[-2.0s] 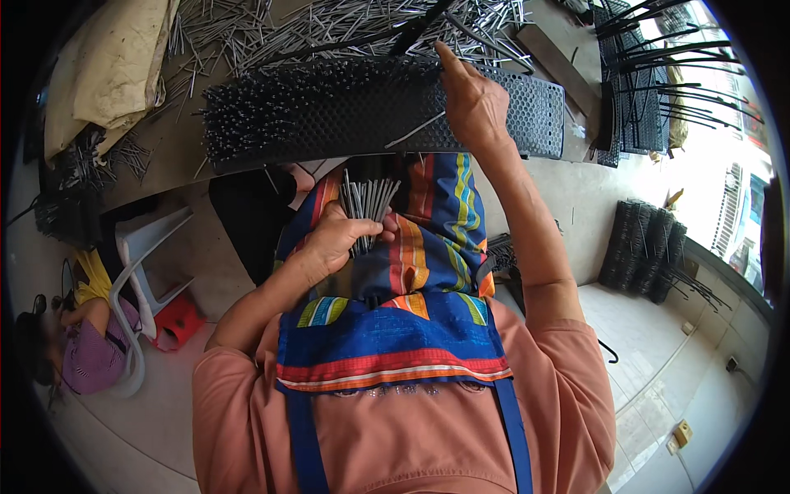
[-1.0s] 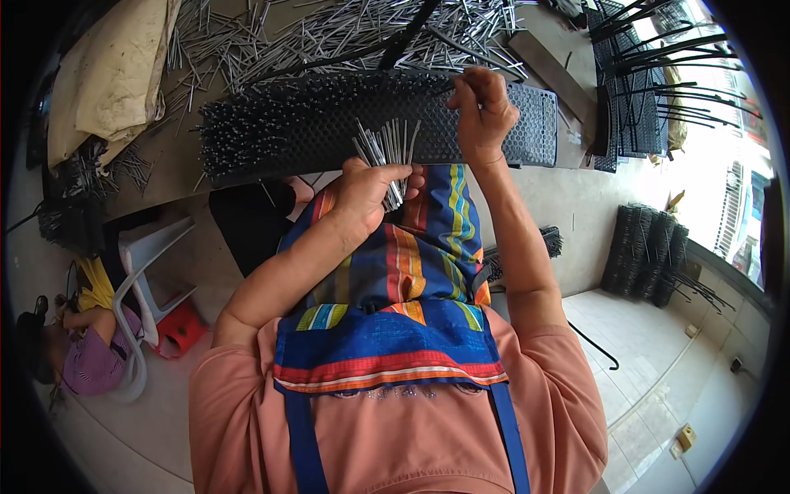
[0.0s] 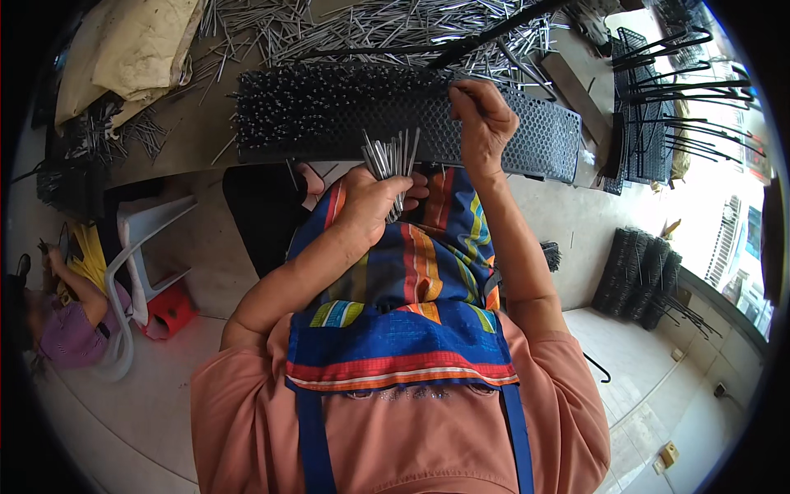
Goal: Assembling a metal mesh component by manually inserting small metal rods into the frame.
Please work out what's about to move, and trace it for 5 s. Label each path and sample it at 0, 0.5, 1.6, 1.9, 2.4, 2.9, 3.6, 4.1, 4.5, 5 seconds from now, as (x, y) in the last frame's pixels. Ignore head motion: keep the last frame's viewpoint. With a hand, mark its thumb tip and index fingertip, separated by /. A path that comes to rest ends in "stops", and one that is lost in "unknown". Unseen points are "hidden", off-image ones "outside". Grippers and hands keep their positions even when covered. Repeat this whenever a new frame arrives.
bundle of thin metal rods: (393, 173) (391, 167) (400, 163) (388, 184) (396, 172) (408, 157) (387, 193) (397, 168) (409, 162) (403, 165)
thin metal rod: hidden hidden (426, 158) (473, 96) hidden hidden hidden hidden hidden hidden
thin metal rod: hidden hidden hidden hidden hidden hidden hidden hidden (441, 158) (465, 95)
left hand: (409, 176)/(413, 166) (409, 172)/(413, 162) (422, 162)/(426, 154) (407, 187)/(408, 177) (412, 176)/(415, 167) (426, 161)/(429, 152) (405, 211)/(410, 198) (413, 179)/(416, 164) (432, 171)/(435, 155) (420, 172)/(424, 161)
right hand: (456, 91)/(454, 86) (434, 84)/(432, 75) (422, 148)/(424, 151) (477, 97)/(480, 95) (454, 96)/(456, 87) (455, 94)/(456, 88) (449, 93)/(443, 86) (460, 100)/(461, 92) (439, 144)/(441, 144) (468, 98)/(472, 95)

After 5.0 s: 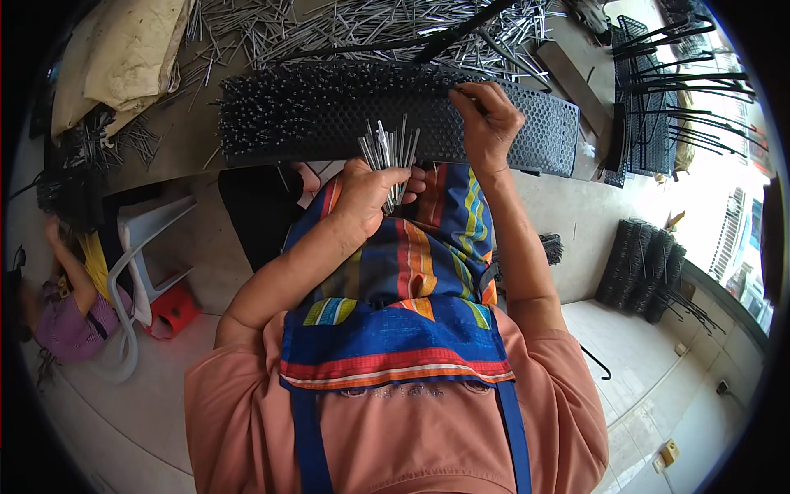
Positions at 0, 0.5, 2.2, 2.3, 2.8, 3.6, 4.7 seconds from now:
bundle of thin metal rods: (391, 164) (393, 162) (364, 170) (364, 169) (363, 169) (360, 164) (368, 163)
left hand: (408, 172)/(413, 160) (412, 167)/(415, 155) (382, 176)/(382, 160) (383, 176)/(382, 160) (382, 174)/(384, 167) (379, 169)/(381, 159) (388, 167)/(389, 155)
right hand: (457, 93)/(460, 90) (441, 84)/(439, 76) (407, 110)/(406, 102) (404, 115)/(402, 108) (396, 87)/(396, 79) (433, 88)/(437, 87) (417, 85)/(421, 78)

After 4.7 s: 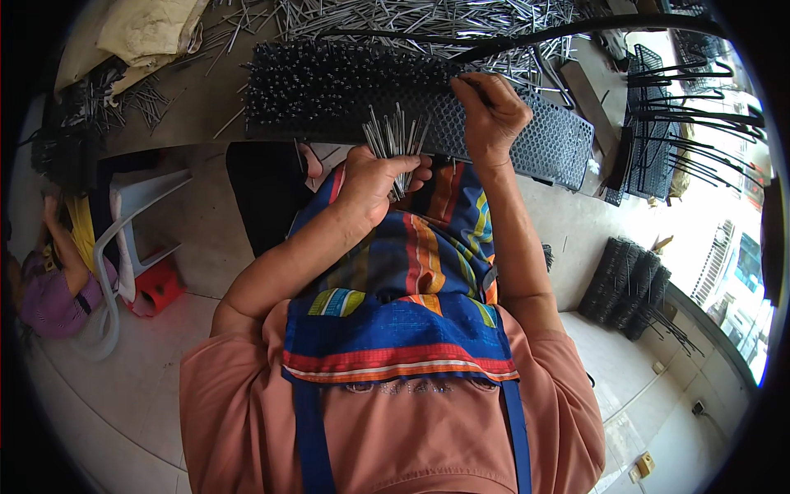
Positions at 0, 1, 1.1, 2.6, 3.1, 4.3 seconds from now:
bundle of thin metal rods: (397, 152) (403, 149) (404, 149) (372, 169) (383, 166) (378, 152)
left hand: (417, 159)/(419, 147) (427, 156)/(433, 143) (426, 154)/(432, 142) (393, 166)/(394, 159) (400, 169)/(405, 161) (398, 155)/(403, 142)
right hand: (458, 83)/(464, 78) (433, 129)/(437, 132) (435, 129)/(438, 133) (437, 115)/(438, 117) (425, 85)/(429, 77) (429, 100)/(434, 92)

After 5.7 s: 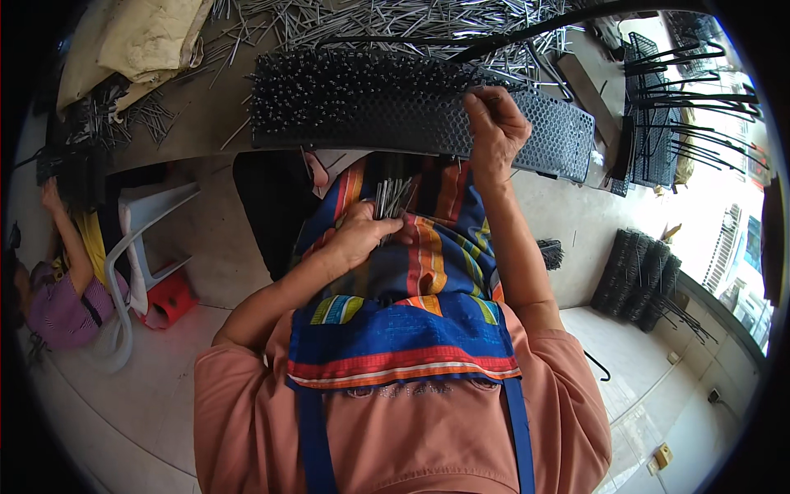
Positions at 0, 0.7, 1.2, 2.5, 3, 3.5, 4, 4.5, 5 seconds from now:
bundle of thin metal rods: (390, 206) (389, 160) (391, 153) (395, 155) (363, 165) (367, 168) (369, 164) (370, 160) (372, 175)
left hand: (402, 213)/(407, 208) (404, 168)/(409, 160) (408, 157)/(411, 148) (409, 159)/(413, 150) (384, 159)/(388, 153) (380, 166)/(384, 151) (383, 165)/(384, 151) (385, 161)/(385, 147) (384, 166)/(389, 153)
right hand: (465, 97)/(467, 98) (448, 96)/(453, 88) (441, 89)/(441, 78) (464, 97)/(467, 90) (428, 101)/(430, 100) (404, 85)/(409, 79) (398, 87)/(398, 79) (389, 98)/(395, 96) (430, 86)/(431, 84)

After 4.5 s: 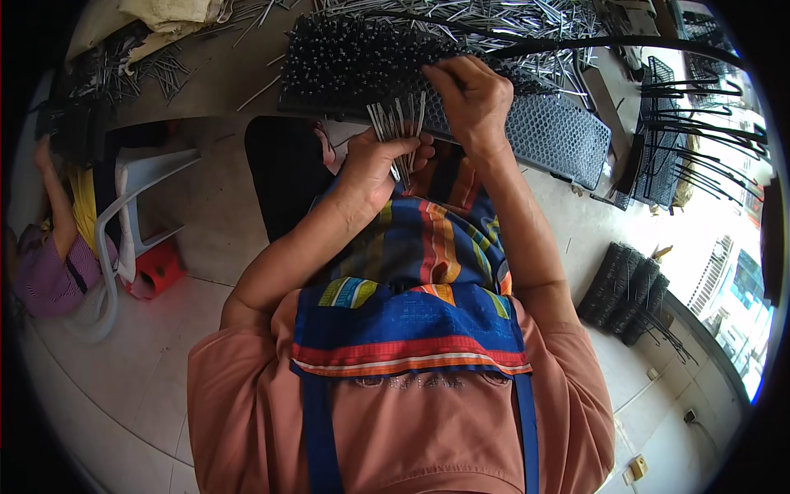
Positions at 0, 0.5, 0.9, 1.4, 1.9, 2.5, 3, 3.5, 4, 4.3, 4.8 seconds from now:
bundle of thin metal rods: (400, 138) (399, 154) (407, 147) (419, 152) (416, 187) (415, 142) (419, 134) (420, 149) (425, 146) (425, 148) (442, 163)
thin metal rod: hidden hidden hidden (437, 140) (484, 81) hidden hidden hidden hidden hidden hidden
left hand: (416, 141)/(417, 127) (414, 147)/(419, 134) (418, 146)/(423, 133) (435, 144)/(443, 137) (418, 200)/(430, 193) (429, 147)/(430, 137) (434, 142)/(432, 131) (431, 148)/(440, 140) (430, 152)/(441, 143) (433, 151)/(441, 142) (453, 153)/(464, 149)
right hand: (430, 79)/(435, 78) (472, 74)/(474, 73) (453, 75)/(457, 68) (442, 117)/(443, 116) (486, 84)/(493, 82) (470, 80)/(475, 75) (458, 80)/(460, 69) (505, 90)/(507, 88) (488, 95)/(491, 89) (481, 92)/(485, 81) (459, 128)/(460, 128)

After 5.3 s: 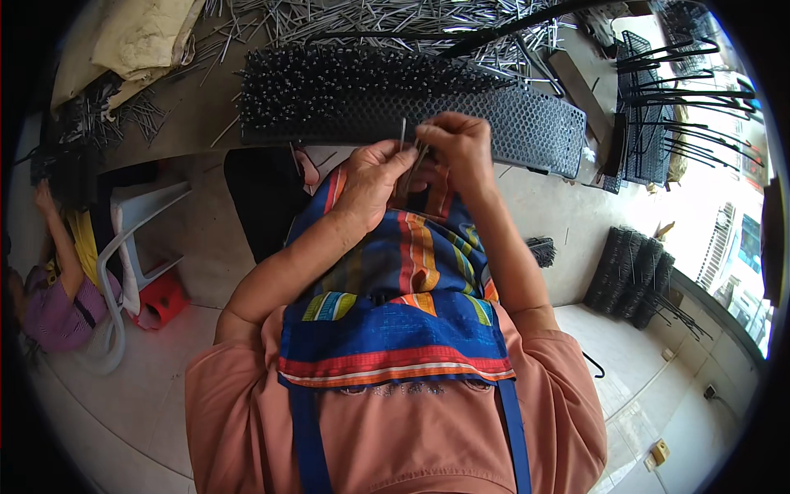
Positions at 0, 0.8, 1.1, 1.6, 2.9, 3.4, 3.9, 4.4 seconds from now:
bundle of thin metal rods: (401, 151) (415, 167) (416, 160) (462, 143) hidden hidden hidden hidden
thin metal rod: (417, 162) (471, 87) hidden hidden hidden hidden hidden hidden
left hand: (406, 148)/(419, 146) (425, 171)/(435, 166) (426, 161)/(438, 157) (460, 148)/(471, 157) (446, 142)/(454, 141) outside (423, 18)/(434, 8) (437, 6)/outside
right hand: (427, 125)/(429, 130) (477, 89)/(483, 86) (472, 90)/(475, 81) (492, 117)/(493, 118) (497, 94)/(500, 84) (483, 120)/(488, 116) (476, 125)/(483, 119) (474, 126)/(480, 121)

